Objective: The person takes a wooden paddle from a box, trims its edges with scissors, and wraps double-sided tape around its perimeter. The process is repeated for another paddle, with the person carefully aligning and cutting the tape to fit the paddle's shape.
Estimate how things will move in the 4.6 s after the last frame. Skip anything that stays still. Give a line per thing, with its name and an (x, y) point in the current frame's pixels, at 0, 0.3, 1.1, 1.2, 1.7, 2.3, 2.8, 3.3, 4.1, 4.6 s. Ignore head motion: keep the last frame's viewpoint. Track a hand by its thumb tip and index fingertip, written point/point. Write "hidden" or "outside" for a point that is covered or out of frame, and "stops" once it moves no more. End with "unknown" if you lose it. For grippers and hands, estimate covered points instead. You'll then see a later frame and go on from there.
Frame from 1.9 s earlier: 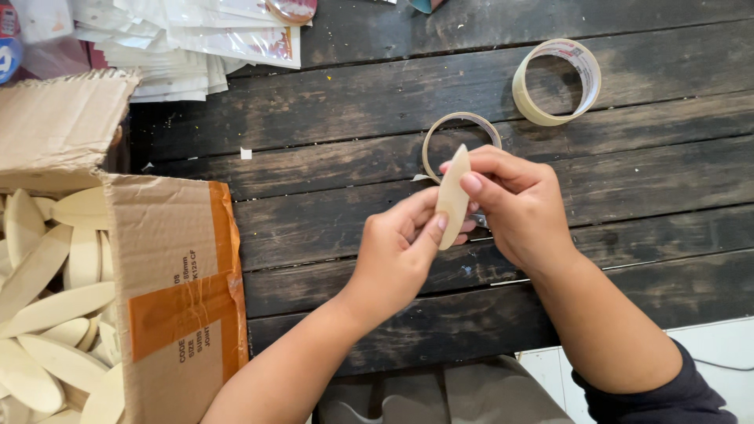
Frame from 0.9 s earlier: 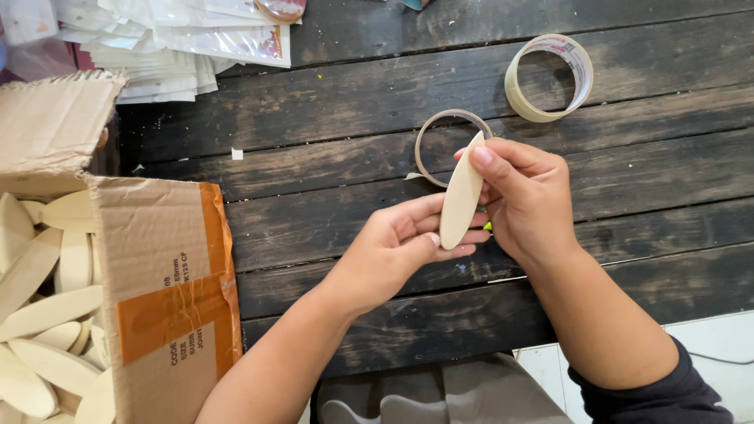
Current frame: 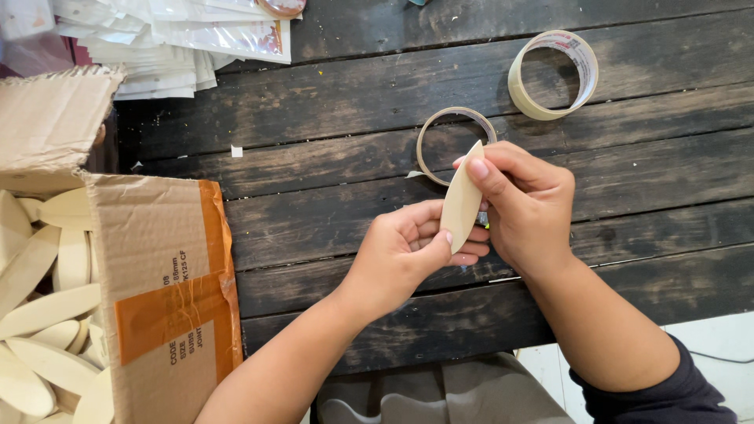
oval wooden paddle: (462, 198) (461, 198) (464, 199) (465, 198) (453, 198) (397, 167) (338, 128) (375, 158) (378, 171) (392, 187)
narrow roll of cream tape: (457, 146) (457, 146) (457, 146) (457, 146) (457, 146) (457, 146) (456, 131) (447, 170) (451, 188) (498, 273)
left hand: (452, 235)/(473, 206) (455, 236)/(472, 207) (459, 245)/(474, 212) (460, 242)/(478, 206) (452, 213)/(466, 212) (361, 127)/(375, 121) (346, 132)/(347, 88) (428, 165)/(418, 152) (428, 172)/(423, 172) (379, 153)/(414, 126)
right hand: (472, 159)/(466, 166) (471, 160)/(464, 168) (471, 163)/(464, 171) (476, 160)/(467, 168) (462, 164)/(460, 167) (428, 197)/(428, 216) (452, 175)/(457, 168) (443, 193)/(446, 187) (452, 183)/(447, 175) (483, 242)/(485, 243)

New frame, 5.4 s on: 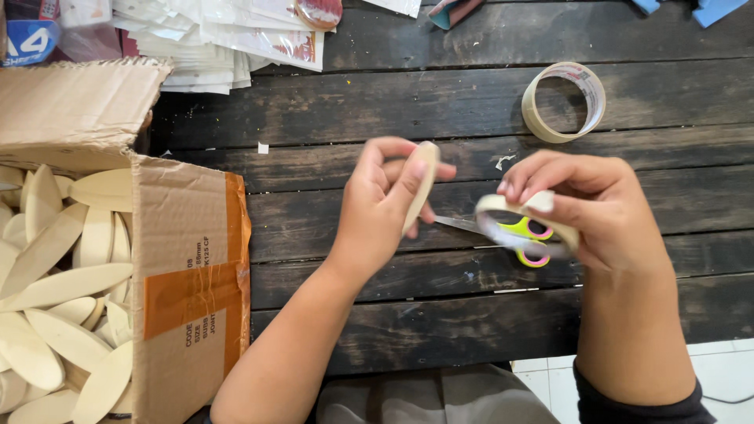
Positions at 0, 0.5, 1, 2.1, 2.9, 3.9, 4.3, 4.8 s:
oval wooden paddle: (421, 186) (444, 187) (422, 180) (464, 210) (468, 213) stops
narrow roll of cream tape: (525, 226) (497, 213) (487, 217) (491, 251) stops
left hand: (425, 159)/(417, 156) (448, 194)/(459, 172) (407, 164)/(422, 147) (467, 210)/(477, 183) (457, 212)/(478, 193) (465, 209)/(481, 199) (449, 211)/(480, 196) (468, 212)/(484, 197)
right hand: (533, 204)/(527, 205) (497, 190)/(499, 188) (492, 198)/(495, 201) (474, 218)/(483, 225) stops

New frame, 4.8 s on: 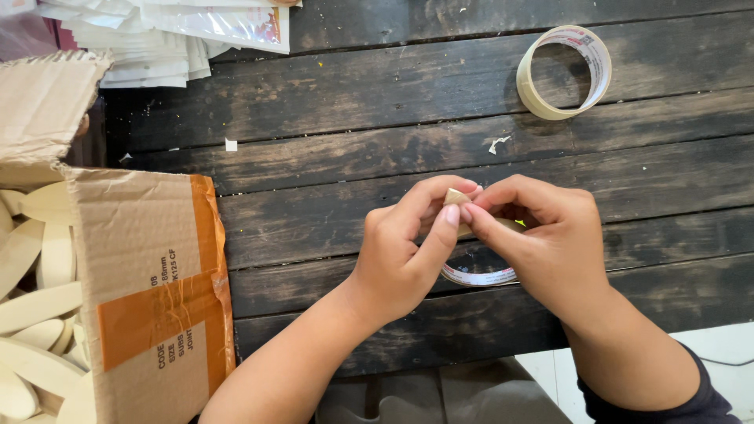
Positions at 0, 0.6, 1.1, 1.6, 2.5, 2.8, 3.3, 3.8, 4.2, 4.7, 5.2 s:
oval wooden paddle: (456, 212) (456, 211) (457, 211) (457, 211) (456, 218) (452, 215) (451, 215) (432, 201) (428, 198) stops
narrow roll of cream tape: (481, 253) (482, 253) (481, 254) (481, 255) (476, 259) (476, 258) (472, 243) (464, 248) (466, 252) (479, 267) (491, 272)
left hand: (454, 210)/(472, 191) (455, 213)/(474, 194) (458, 212)/(474, 196) (457, 213)/(475, 202) (455, 205)/(473, 204) (427, 200)/(467, 196) (446, 197)/(453, 191) (425, 186)/(432, 175) (422, 187)/(429, 176) (412, 180)/(420, 169) (411, 182)/(423, 168)
right hand: (463, 209)/(472, 216) (464, 207)/(472, 216) (465, 208)/(473, 217) (464, 209)/(471, 220) (461, 211)/(469, 223) (458, 212)/(469, 221) (458, 206)/(466, 220) (449, 226)/(457, 197) (471, 215)/(442, 211) (472, 245)/(441, 233) (476, 245)/(444, 255)

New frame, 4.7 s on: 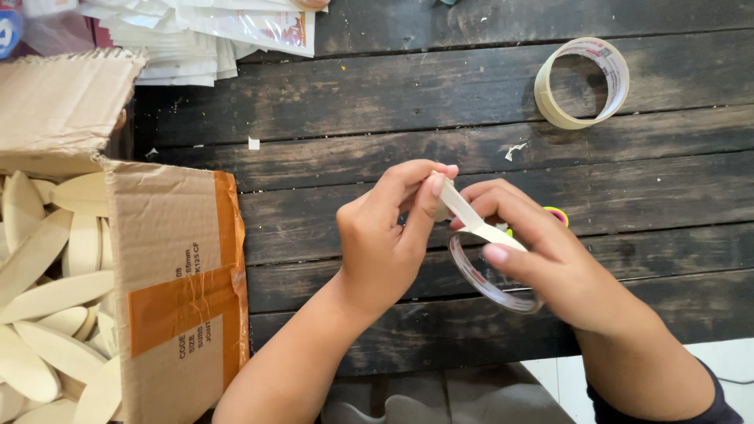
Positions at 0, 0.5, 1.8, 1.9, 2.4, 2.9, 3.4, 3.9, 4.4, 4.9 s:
oval wooden paddle: (444, 200) (444, 199) (456, 219) (454, 217) (451, 217) (453, 211) stops
narrow roll of cream tape: (496, 269) (507, 274) (516, 298) (509, 298) (503, 294) (508, 299) (511, 302) (509, 299) (502, 297) (498, 301)
left hand: (434, 182)/(441, 172) (433, 184)/(445, 171) (441, 198)/(450, 190) (441, 195)/(448, 186) (455, 202)/(449, 189) (450, 185)/(470, 197) (453, 196)/(473, 202) (454, 202)/(475, 202) (455, 207)/(475, 202) (450, 195)/(472, 202)
right hand: (491, 246)/(457, 235) (494, 247)/(460, 257) (474, 225)/(486, 277) (475, 225)/(483, 279) (475, 223)/(479, 273) (478, 221)/(481, 276) (476, 224)/(480, 276) (473, 222)/(474, 275) (470, 218)/(469, 272) (473, 224)/(472, 270)

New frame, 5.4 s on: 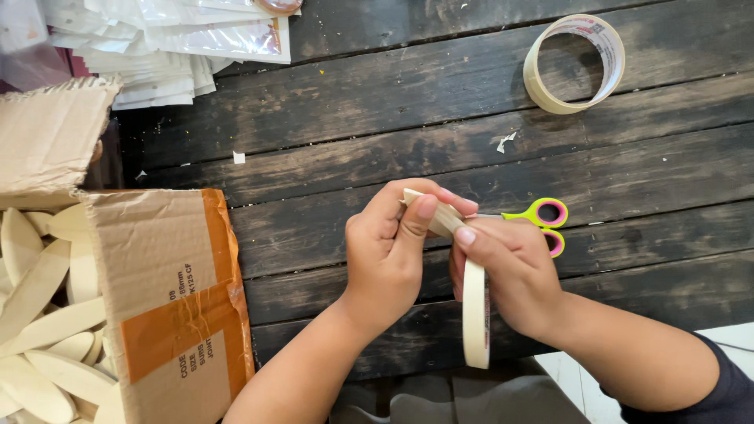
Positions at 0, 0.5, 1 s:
left hand: (428, 200)/(449, 203) (448, 203)/(451, 208) (439, 196)/(470, 208)

